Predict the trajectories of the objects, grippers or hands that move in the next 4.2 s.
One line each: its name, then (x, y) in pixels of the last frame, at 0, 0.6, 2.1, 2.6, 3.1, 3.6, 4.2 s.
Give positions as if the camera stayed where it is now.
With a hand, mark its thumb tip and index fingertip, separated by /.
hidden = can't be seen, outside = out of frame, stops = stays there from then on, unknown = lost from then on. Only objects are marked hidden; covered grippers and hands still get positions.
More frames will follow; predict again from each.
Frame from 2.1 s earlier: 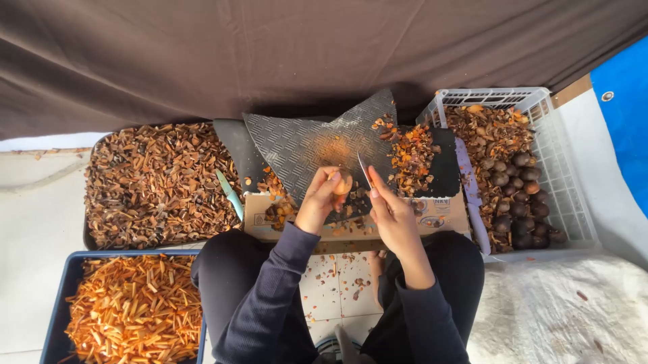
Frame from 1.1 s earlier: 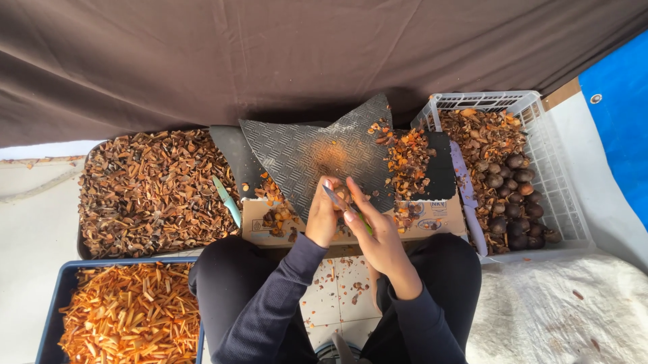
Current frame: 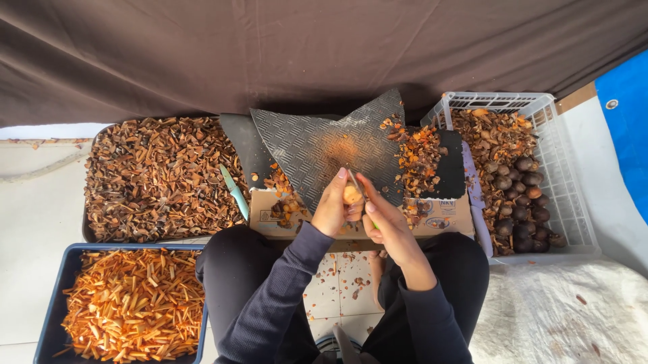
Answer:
left hand: (343, 170)/(364, 182) (349, 177)/(365, 185) (343, 179)/(351, 183) (349, 182)/(355, 175) (345, 181)/(355, 176) (342, 175)/(351, 179) (335, 176)/(342, 188)
right hand: (368, 204)/(359, 178) (371, 197)/(359, 179) (367, 201)/(359, 174) (373, 196)/(365, 172) (355, 199)/(368, 173) (363, 197)/(364, 179) (355, 202)/(354, 174)

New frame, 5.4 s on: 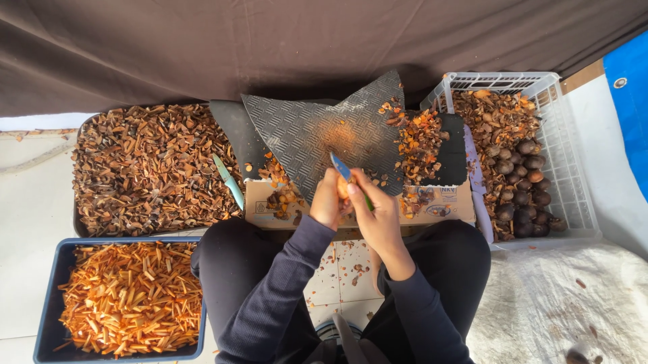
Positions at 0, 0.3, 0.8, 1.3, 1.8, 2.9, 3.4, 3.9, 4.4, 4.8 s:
paring knife with bright green handle: (346, 174) (341, 192) (351, 172) (342, 182) (368, 160) (354, 172) (355, 172) (380, 161) (356, 167) (372, 176)
orange avocado seed: (344, 186) (340, 185) (341, 177) (341, 180) (344, 166) (352, 168) (353, 167) (353, 169) (310, 149) (314, 163)
left hand: (341, 168)/(350, 185) (343, 163)/(345, 186) (333, 157)/(349, 177) (328, 153)/(342, 178) (328, 155)/(344, 146) (351, 172)/(345, 153) (350, 171)/(346, 151) (348, 169)/(349, 152) (307, 144)/(301, 133) (310, 161)/(301, 155)
right hand: (352, 190)/(349, 174) (341, 202)/(340, 167) (361, 189)/(355, 164) (345, 191)/(346, 164) (371, 178)/(371, 155) (361, 186)/(364, 155) (362, 183)/(364, 157) (388, 179)/(386, 150) (365, 201)/(367, 161) (374, 212)/(370, 176)

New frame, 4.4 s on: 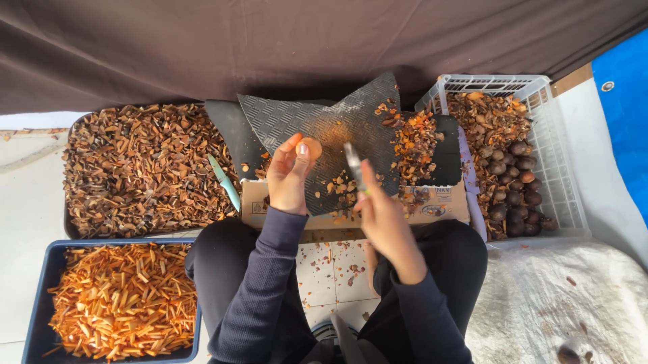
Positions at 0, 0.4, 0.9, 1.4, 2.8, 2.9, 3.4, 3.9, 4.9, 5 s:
paring knife with bright green handle: (355, 167) (370, 177) (385, 176) (376, 181) (340, 180) (336, 182) (336, 181) (333, 171) (337, 176) (339, 177)
orange avocado seed: (309, 150) (311, 163) (324, 170) (340, 178) (333, 175) stops
left hand: (306, 144)/(299, 134) (308, 161)/(299, 156) (335, 171)/(318, 162) (349, 187)/(339, 172) (336, 184)/(329, 173) (335, 184)/(329, 175) (332, 185)/(328, 177) (333, 181)/(325, 174) (335, 185)/(329, 176) (335, 185)/(330, 179)
right hand: (364, 201)/(366, 162) (373, 212)/(369, 176) (391, 206)/(391, 183) (387, 211)/(383, 188) (355, 213)/(348, 189) (354, 221)/(344, 194) (351, 215)/(341, 192) (347, 201)/(336, 179) (340, 188)/(351, 198) (343, 187)/(351, 198)

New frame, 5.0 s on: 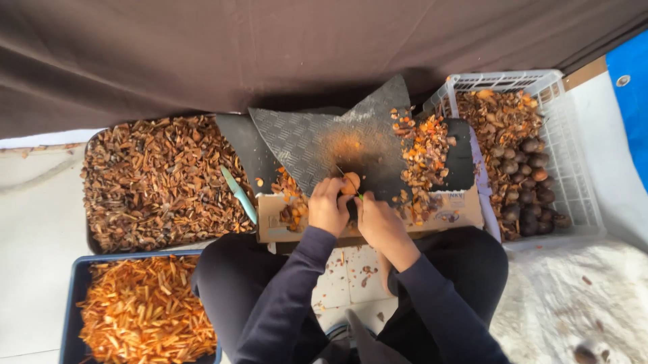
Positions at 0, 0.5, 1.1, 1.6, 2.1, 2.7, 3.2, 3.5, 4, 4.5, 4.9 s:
paring knife with bright green handle: (352, 188) (375, 185) (367, 191) (362, 196) (358, 196) (351, 188) (354, 197) (363, 208) (358, 202) (361, 200) (362, 207)
orange avocado seed: (348, 183) (343, 186) (339, 194) (341, 193) (346, 190) (342, 188) (344, 192) (343, 192) (342, 191) (345, 194) (348, 196)
left hand: (349, 195)/(344, 190) (347, 193)/(342, 182) (342, 212)/(339, 185) (340, 200)/(344, 183) (348, 196)/(344, 186) (347, 194)/(342, 185) (343, 197)/(343, 188) (346, 199)/(343, 187) (345, 195)/(341, 185) (347, 202)/(340, 191) (348, 202)/(344, 193)
right hand: (357, 199)/(365, 208) (387, 208)/(386, 201) (379, 216)/(377, 207) (377, 224)/(366, 199) (372, 225)/(363, 204) (357, 203)/(362, 214) (357, 207)/(362, 217) (368, 221)/(371, 231) (366, 220)/(364, 227) (375, 224)/(372, 215) (374, 234)/(371, 235)

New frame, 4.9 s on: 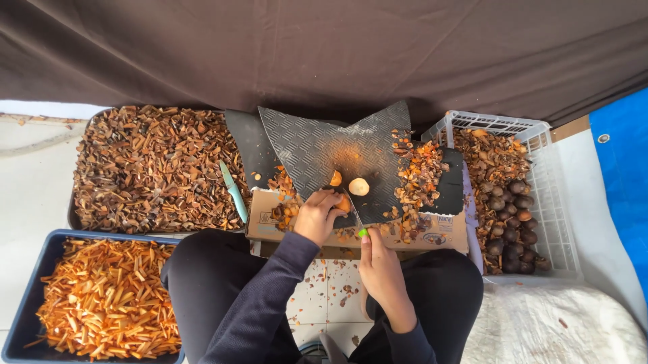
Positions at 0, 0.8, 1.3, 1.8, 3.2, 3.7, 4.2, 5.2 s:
paring knife with bright green handle: (355, 212) (352, 205) (351, 208) (353, 210) (357, 227) (375, 214) (355, 218) (347, 208)
right hand: (364, 240)/(361, 242) (360, 221)/(361, 236) (352, 220)/(357, 231) (358, 230)/(364, 234) (359, 245)/(362, 254) (378, 233)/(378, 239) (360, 245)/(361, 248) (351, 223)/(355, 234)

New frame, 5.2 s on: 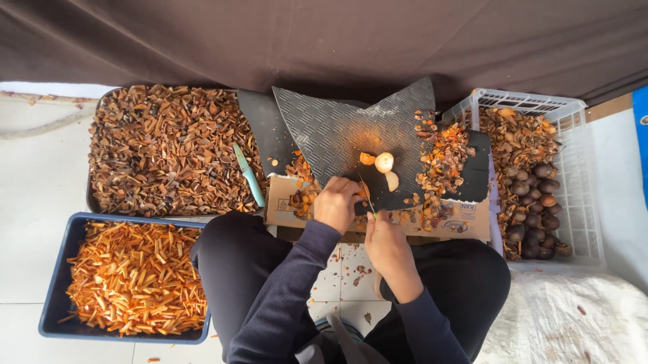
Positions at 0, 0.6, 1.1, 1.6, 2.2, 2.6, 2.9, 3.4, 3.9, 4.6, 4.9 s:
paring knife with bright green handle: (368, 198) (376, 215) (373, 206) (373, 208) (377, 216) (376, 212) (373, 208) (378, 210) (402, 209) (377, 216) (378, 211)
orange avocado seed: (360, 192) (364, 202) stops
left hand: (361, 196)/(358, 192) (366, 160)/(369, 152) (368, 159)/(378, 130) (367, 156)/(377, 138) (366, 214)/(368, 192) (373, 214)/(371, 203) (374, 210)/(371, 204) (373, 213)/(369, 206) (374, 212)/(370, 205) stops
right hand: (373, 214)/(376, 225) (382, 230)/(380, 224) (376, 219)/(386, 230) (374, 216)/(383, 226) (382, 227)/(382, 228) (383, 233)/(383, 232) (380, 226)/(382, 229) (389, 225)/(383, 229) (408, 238)/(403, 236) (384, 236)/(384, 238) (387, 229)/(390, 231)

